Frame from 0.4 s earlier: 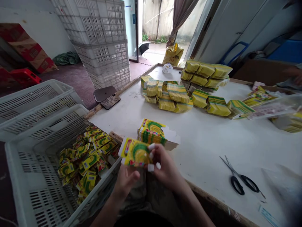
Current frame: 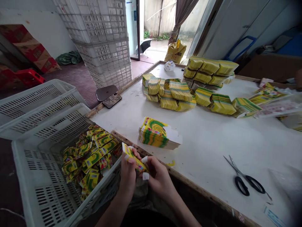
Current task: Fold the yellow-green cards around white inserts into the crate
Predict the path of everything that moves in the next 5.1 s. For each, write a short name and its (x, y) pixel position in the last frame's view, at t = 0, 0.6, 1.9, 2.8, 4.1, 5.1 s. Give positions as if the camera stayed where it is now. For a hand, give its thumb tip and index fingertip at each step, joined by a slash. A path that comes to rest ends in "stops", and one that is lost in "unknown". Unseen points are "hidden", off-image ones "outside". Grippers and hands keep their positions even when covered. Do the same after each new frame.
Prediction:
yellow-green folding card: (135, 158) (147, 172) (158, 163) (155, 164) (149, 170) (151, 169)
left hand: (129, 158)/(137, 154) (150, 198)/(148, 157) (147, 167)/(151, 163) (150, 175)/(148, 159) (146, 179)/(150, 159) (150, 179)/(152, 158)
right hand: (141, 174)/(143, 166) (149, 187)/(143, 185) (158, 166)/(160, 173) (159, 169)/(155, 169) (160, 174)/(152, 172) (157, 179)/(151, 170)

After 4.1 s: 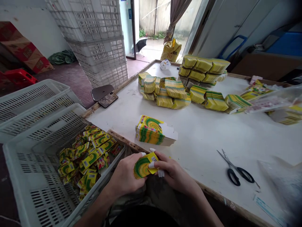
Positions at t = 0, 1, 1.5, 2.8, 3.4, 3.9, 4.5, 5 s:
yellow-green folding card: (155, 125) (155, 125) (155, 125) (139, 154) (143, 176) (146, 163) (152, 161) (153, 164)
left hand: (143, 175)/(146, 156) (147, 175)/(148, 155) (145, 169)/(143, 151) (134, 154)/(137, 149) (150, 194)/(150, 163) (152, 174)/(144, 156) (149, 167)/(145, 158) (147, 167)/(145, 159)
right hand: (156, 170)/(148, 168) (154, 175)/(148, 166) (147, 166)/(150, 146) (140, 166)/(142, 157) (147, 179)/(144, 178) (160, 167)/(157, 160) (159, 158)/(158, 158) (158, 166)/(158, 167)

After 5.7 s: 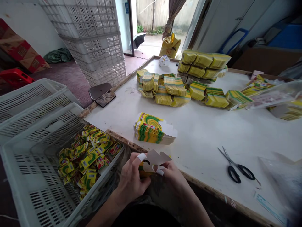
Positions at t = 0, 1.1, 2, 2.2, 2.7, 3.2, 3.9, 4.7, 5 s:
yellow-green folding card: (151, 164) (154, 164) (146, 167) (147, 167) (148, 169) (150, 165) (88, 160) stops
yellow-green folding card: (154, 123) (154, 123) (154, 123) (154, 123) (154, 123) (154, 123) (151, 121) (140, 151) (134, 179)
left hand: (146, 174)/(145, 155) (148, 178)/(149, 164) (146, 176)/(146, 158) (145, 175)/(147, 159) (145, 177)/(148, 159) (147, 174)/(148, 156) (114, 155)/(109, 148) (135, 153)/(134, 147) (112, 164)/(141, 155)
right hand: (153, 169)/(151, 163) (154, 169)/(150, 164) (156, 173)/(148, 167) (155, 176)/(149, 172) (155, 175)/(150, 169) (155, 171)/(152, 152) (163, 130)/(158, 121) (146, 162)/(146, 155) (152, 170)/(146, 172)

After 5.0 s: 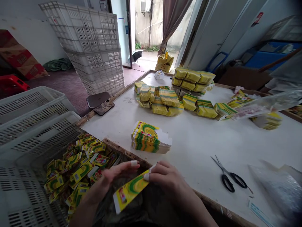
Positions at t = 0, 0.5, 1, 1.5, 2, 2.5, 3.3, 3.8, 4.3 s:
yellow-green folding card: (132, 189) (139, 169) (143, 178) (150, 175) (146, 175) (142, 173) (100, 163) stops
yellow-green folding card: (150, 131) (150, 131) (150, 131) (150, 131) (150, 131) (150, 131) (148, 131) (120, 164) (131, 165)
left hand: (110, 173)/(138, 165) (144, 174)/(131, 157) (148, 183)/(133, 161) (147, 184)/(148, 170) (149, 179)/(144, 158) (144, 181)/(141, 165) (105, 167)/(94, 156) (105, 170)/(127, 155) (126, 166)/(126, 162)
right hand: (150, 179)/(143, 182) (150, 179)/(148, 176) (147, 170)/(146, 182) (150, 174)/(148, 172) (148, 181)/(147, 158) (149, 179)/(142, 171) (159, 139)/(157, 129) (135, 181)/(134, 160) (144, 170)/(143, 170)

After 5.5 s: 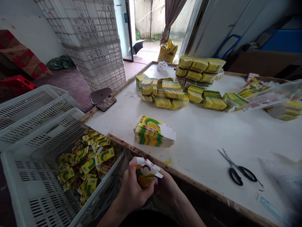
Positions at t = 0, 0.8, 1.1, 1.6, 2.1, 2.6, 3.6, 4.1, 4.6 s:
yellow-green folding card: (147, 173) (148, 173) (146, 170) (147, 166) (104, 156) stops
yellow-green folding card: (153, 125) (153, 125) (153, 125) (153, 125) (150, 125) (149, 124) (132, 156) (142, 157) (135, 174)
left hand: (151, 179)/(142, 160) (152, 179)/(148, 155) (141, 177)/(143, 158) (142, 175)/(145, 157) (115, 166)/(110, 156) (149, 183)/(149, 169) (119, 163)/(136, 148) (135, 158)/(137, 153) (116, 168)/(131, 150)
right hand: (155, 161)/(145, 170) (150, 177)/(145, 157) (155, 173)/(147, 157) (154, 174)/(145, 159) (161, 133)/(160, 124) (160, 134)/(156, 124) (141, 173)/(142, 158) (149, 165)/(151, 162) (155, 167)/(149, 172)

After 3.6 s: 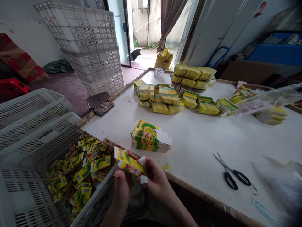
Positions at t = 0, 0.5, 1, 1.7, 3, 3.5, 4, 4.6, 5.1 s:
yellow-green folding card: (129, 162) (139, 162) (132, 180) (148, 172) (150, 174) (148, 170) (145, 173) (146, 172) (102, 164)
left hand: (116, 170)/(133, 154) (132, 163)/(135, 158) (113, 175)/(129, 156) (150, 186)/(138, 160) (146, 186)/(144, 170) (140, 181)/(141, 163) (144, 185)/(143, 165) (145, 182)/(142, 164) (107, 163)/(101, 154)
right hand: (138, 179)/(140, 163) (146, 171)/(148, 167) (152, 173)/(147, 178) (157, 170)/(158, 168) (146, 175)/(144, 169) (155, 173)/(151, 154) (153, 180)/(147, 172) (154, 177)/(155, 155) (157, 136)/(153, 127)

